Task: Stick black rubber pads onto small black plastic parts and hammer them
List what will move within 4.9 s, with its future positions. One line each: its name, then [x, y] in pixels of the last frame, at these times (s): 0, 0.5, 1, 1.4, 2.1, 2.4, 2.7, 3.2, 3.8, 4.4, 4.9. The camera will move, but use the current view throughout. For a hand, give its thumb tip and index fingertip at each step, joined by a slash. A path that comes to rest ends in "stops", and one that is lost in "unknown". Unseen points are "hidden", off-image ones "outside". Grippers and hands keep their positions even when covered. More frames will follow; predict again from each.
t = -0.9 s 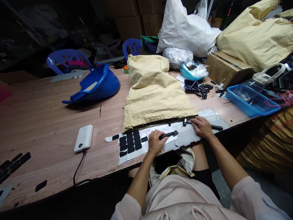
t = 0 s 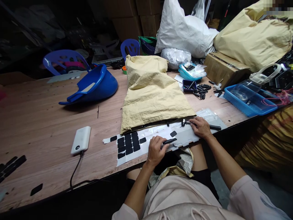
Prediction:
small hammer with black handle: [201, 125] [201, 125] [201, 125] [200, 125] [200, 125] [200, 125] [200, 125] [201, 125] [187, 138] [188, 139] [198, 128]
slim black plastic part: hidden hidden hidden hidden [164, 122] [163, 131] [164, 135] stops
left hand: [167, 144]/[167, 142] [163, 165]/[163, 164] [163, 164]/[162, 166] [171, 163]/[173, 162] [167, 123]/[166, 125] [164, 133]/[163, 133] [163, 138]/[163, 136] stops
right hand: [191, 123]/[189, 121] [191, 123]/[189, 121] [191, 123]/[188, 121] [191, 123]/[188, 121] [191, 124]/[188, 121] [191, 123]/[188, 122] [191, 123]/[188, 121] [190, 123]/[188, 121] [178, 134]/[172, 129] [179, 135]/[173, 131] [187, 126]/[184, 124]

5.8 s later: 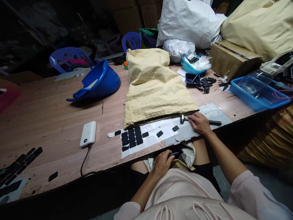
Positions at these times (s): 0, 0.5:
left hand: [172, 156]/[173, 154] [164, 139]/[165, 140]

